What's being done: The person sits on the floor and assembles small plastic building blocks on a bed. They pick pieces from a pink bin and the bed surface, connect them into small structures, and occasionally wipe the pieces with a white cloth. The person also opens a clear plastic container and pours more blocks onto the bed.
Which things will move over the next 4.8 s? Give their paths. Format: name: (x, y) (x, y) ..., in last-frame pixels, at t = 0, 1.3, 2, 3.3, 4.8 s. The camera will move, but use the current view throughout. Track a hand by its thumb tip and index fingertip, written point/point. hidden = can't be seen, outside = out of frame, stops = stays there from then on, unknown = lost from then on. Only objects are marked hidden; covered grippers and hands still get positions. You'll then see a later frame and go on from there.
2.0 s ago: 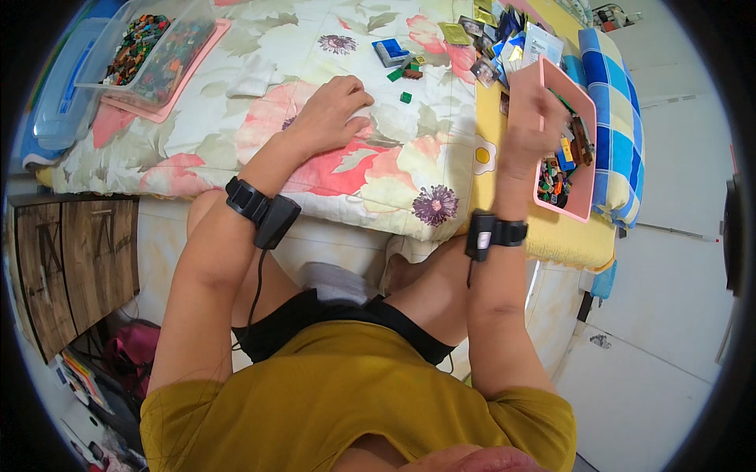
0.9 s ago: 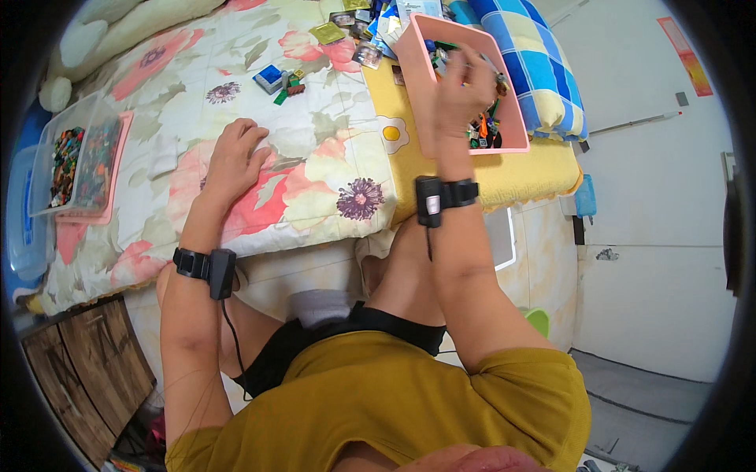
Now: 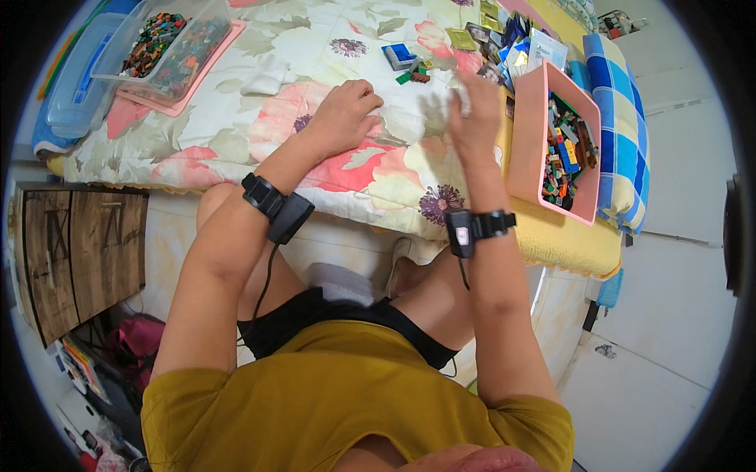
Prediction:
left hand: (374, 120)/(378, 105) (375, 118)/(378, 104) (380, 120)/(381, 108) (381, 118)/(382, 106) (313, 49)/(312, 34)
right hand: (460, 95)/(463, 72) (589, 168)/(593, 169) (424, 64)/(426, 55) (452, 81)/(453, 67) (581, 173)/(590, 182)

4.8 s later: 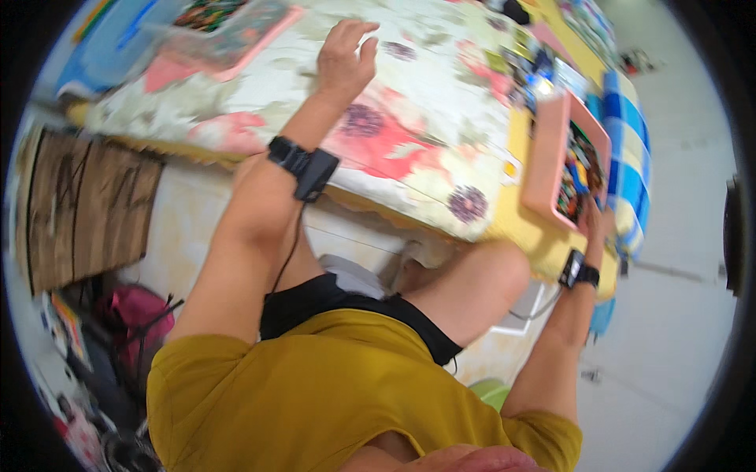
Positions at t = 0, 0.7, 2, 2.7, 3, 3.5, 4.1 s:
clear plastic container: (219, 28) (228, 24) (408, 64) (425, 76) stops
heap of mixed building blocks: (213, 17) (221, 17) (404, 64) (478, 107) stops
left hand: (371, 46)/(373, 32) (237, 30)/(215, 22) (382, 115)/(372, 111) (401, 66)/(397, 49) (418, 94)/(415, 82) (403, 87)/(403, 81) (399, 87)/(400, 79)
right hand: (587, 196)/(594, 206) (562, 146)/(565, 140) (503, 130)/(500, 137) (504, 128)/(505, 129) (511, 123)/(509, 123) (505, 118)/(504, 115) (503, 118)/(503, 116)

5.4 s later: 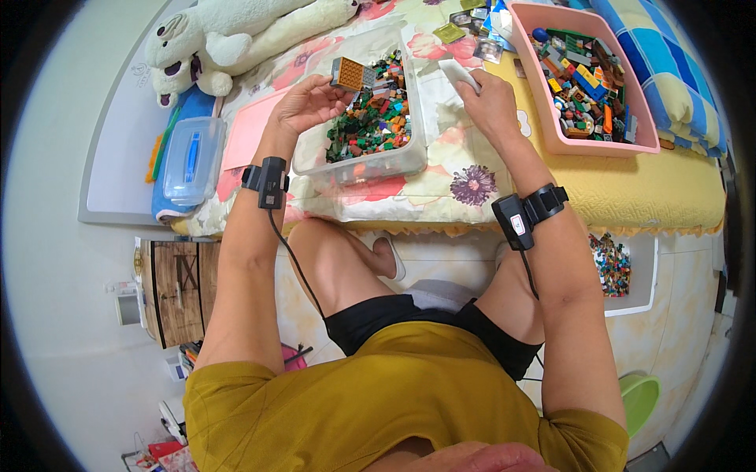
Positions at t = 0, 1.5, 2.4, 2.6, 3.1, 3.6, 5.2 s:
white cloth: (458, 76) (445, 74) (468, 48) (471, 51) (470, 50) (473, 67) (637, 109)
orange and gray block assembly: (352, 76) (331, 75) (449, 68) (451, 70) (448, 69) (445, 64) hidden
left hand: (327, 76)/(343, 81) (307, 83)/(343, 79) (441, 88)/(439, 78) (446, 91)/(442, 79) (445, 83)/(427, 62) (442, 78)/(422, 56) (441, 74)/(437, 67)
right hand: (457, 84)/(463, 81) (449, 72)/(440, 78) (458, 54)/(448, 59) (455, 56)/(447, 63) (462, 54)/(447, 70) (470, 71)/(475, 84) (630, 98)/(635, 98)

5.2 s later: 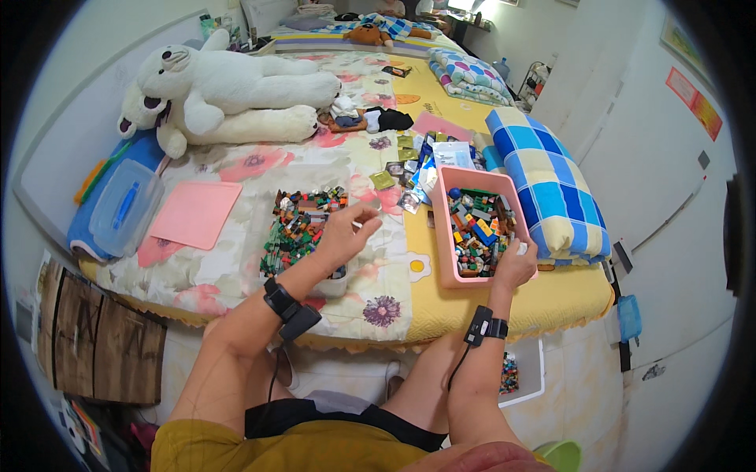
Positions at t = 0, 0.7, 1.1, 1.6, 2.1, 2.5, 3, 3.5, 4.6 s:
clear plastic container: (302, 230) (301, 233) (300, 231) (299, 225) (300, 216) (301, 206) (298, 207) (300, 203) (298, 196)
white cloth: (522, 248) (370, 236) (370, 239) (369, 236) (369, 225) hidden hidden hidden hidden
heap of mixed building blocks: (300, 231) (301, 239) (297, 240) (296, 234) (297, 226) (299, 215) (298, 218) (298, 214) (298, 201)
left hand: (377, 222)/(374, 214) (254, 212)/(268, 224) (264, 212)/(286, 217) (262, 215)/(269, 210) (261, 208)/(269, 203) (264, 205)/(265, 196) (262, 208)/(263, 198) (263, 209)/(260, 197) (266, 206)/(259, 188)
right hand: (518, 240)/(522, 239) (352, 237)/(358, 237) (362, 247)/(360, 238) (363, 241)/(360, 226) (362, 232)/(360, 218) (361, 225)/(358, 218) (358, 223)/(357, 214) (358, 221)/(357, 215) (360, 214)/(358, 205)

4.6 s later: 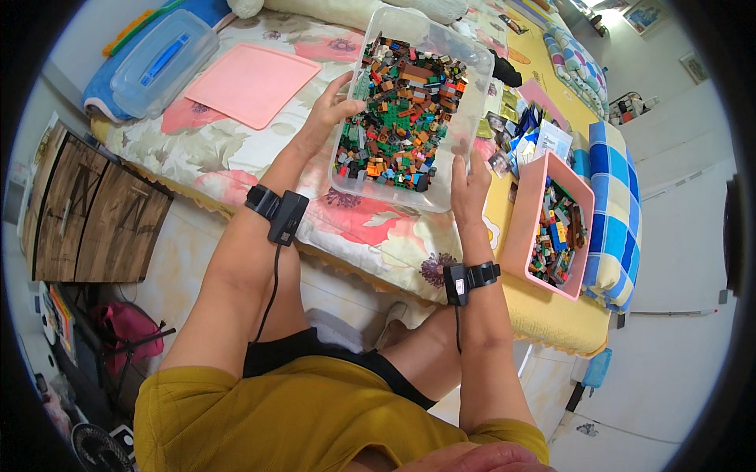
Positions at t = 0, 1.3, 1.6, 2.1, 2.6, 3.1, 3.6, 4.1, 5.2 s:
clear plastic container: (409, 109) (407, 106) (421, 72) (423, 63) (414, 150) (397, 130) (376, 33) (239, 57) (262, 67)
white cloth: hidden hidden hidden hidden hidden hidden (465, 60) (474, 182) (457, 190)
long green block ship: hidden (356, 93) (369, 57) (381, 46) (333, 154) stops
heap of mixed building blocks: (402, 113) (401, 111) (410, 83) (405, 104) (405, 131) stops
left hand: (361, 104)/(349, 77) (346, 128)/(343, 110) (349, 96)/(353, 73) (365, 76)/(361, 64) (358, 118)/(366, 116) (350, 107)/(352, 94) (311, 59)/(309, 45) (254, 72)/(249, 78) (332, 143)/(307, 128)
right hand: (459, 157)/(460, 146) (456, 162)/(460, 148) (460, 128)/(467, 112) (462, 100)/(470, 87) (441, 158)/(449, 146) (451, 153)/(462, 143) (438, 55)/(462, 46) (470, 175)/(466, 174) (480, 178)/(457, 165)

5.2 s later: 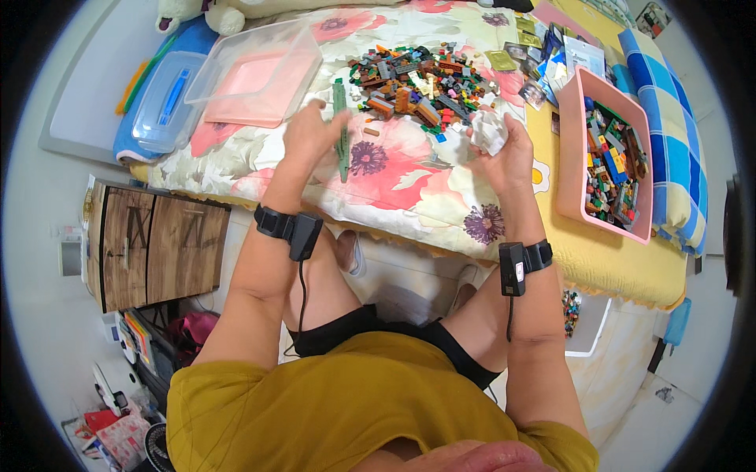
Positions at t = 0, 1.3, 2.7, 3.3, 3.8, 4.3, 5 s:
white cloth: (488, 132) (494, 114) (496, 131) (483, 141) (474, 147) (481, 162) (467, 182)
long green block ship: (341, 127) (444, 148) (447, 136) (443, 94) (434, 84) (406, 88) (413, 84)
left hand: (346, 118)/(320, 112) (440, 151)/(449, 138) (430, 149)/(420, 137) (417, 101)/(447, 117) (409, 93)/(442, 109) (397, 80)/(430, 90) (423, 97)/(446, 103)
right hand: (509, 114)/(481, 106) (492, 112)/(501, 108) (500, 120)/(504, 121) (488, 125)/(487, 131) (477, 128)/(478, 135) (480, 140)/(476, 129) (454, 138)/(443, 149)

